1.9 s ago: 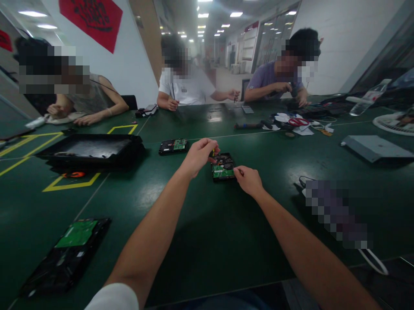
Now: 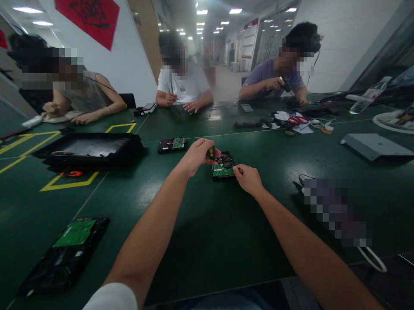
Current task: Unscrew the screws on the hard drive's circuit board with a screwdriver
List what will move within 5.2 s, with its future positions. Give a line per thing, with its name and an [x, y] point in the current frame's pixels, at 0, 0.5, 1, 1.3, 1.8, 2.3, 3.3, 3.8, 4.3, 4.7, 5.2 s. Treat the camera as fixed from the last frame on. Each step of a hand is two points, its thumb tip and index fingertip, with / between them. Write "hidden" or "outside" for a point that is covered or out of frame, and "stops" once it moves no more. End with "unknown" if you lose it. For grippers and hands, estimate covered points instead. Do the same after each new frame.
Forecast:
right hand: [235, 167]/[234, 171] [235, 167]/[234, 171] [235, 167]/[234, 171] [235, 167]/[234, 171] [235, 167]/[234, 172] [235, 167]/[234, 171] [235, 167]/[234, 171] [235, 167]/[234, 172] [256, 157]/[255, 162] [247, 166]/[244, 164] [246, 166]/[243, 166]

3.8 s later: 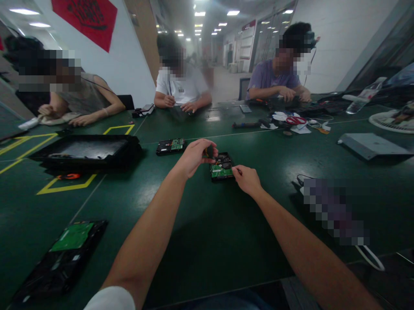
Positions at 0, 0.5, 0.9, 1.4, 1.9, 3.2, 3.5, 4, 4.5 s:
right hand: [233, 167]/[232, 172] [254, 157]/[253, 162] [245, 167]/[243, 164] [244, 166]/[241, 166] [243, 167]/[242, 169] [244, 167]/[243, 168] [243, 167]/[242, 168] [247, 166]/[246, 168] [247, 165]/[246, 167]

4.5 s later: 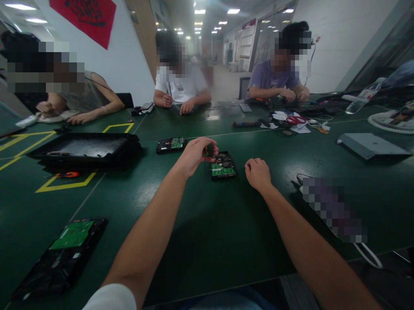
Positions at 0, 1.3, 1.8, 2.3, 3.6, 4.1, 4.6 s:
yellow and black screwdriver: [211, 152] [210, 152] [222, 155] [243, 160] [233, 155] [237, 156] [241, 156]
hard drive with green circuit board: [223, 166] [223, 166] [223, 166] [223, 166] [211, 179] [212, 180] [213, 174]
left hand: [213, 140]/[216, 144] [211, 140]/[215, 143] [221, 141]/[227, 146] [214, 148]/[213, 145] [209, 192]/[200, 173] [215, 192]/[216, 180] [218, 183]/[216, 174]
right hand: [247, 165]/[246, 167] [223, 170]/[222, 171] [221, 170]/[222, 160] [239, 163]/[238, 163] [231, 159]/[230, 162] unknown

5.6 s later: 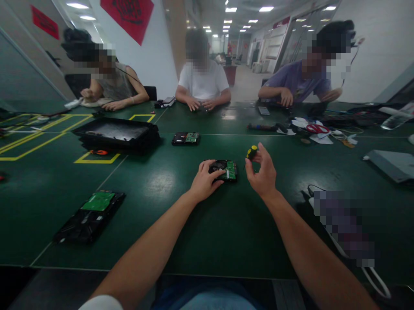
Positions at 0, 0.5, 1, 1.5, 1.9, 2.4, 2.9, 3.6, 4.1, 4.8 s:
right hand: [248, 161]/[260, 144] [245, 162]/[259, 147] [244, 163]/[257, 148] [244, 163]/[255, 146] stops

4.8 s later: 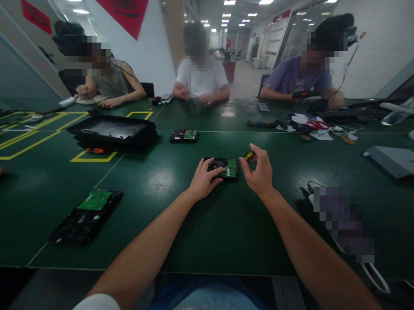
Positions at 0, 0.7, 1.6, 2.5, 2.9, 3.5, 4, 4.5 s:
yellow and black screwdriver: [247, 158] [246, 156] [246, 156] [247, 156] [246, 156] [268, 175] [294, 191] [266, 145]
right hand: [243, 160]/[251, 144] [242, 160]/[249, 144] [243, 161]/[250, 144] [244, 161]/[251, 144] [244, 161]/[251, 144] [270, 161]/[277, 153] [294, 180]/[299, 176] [264, 144]/[274, 130]

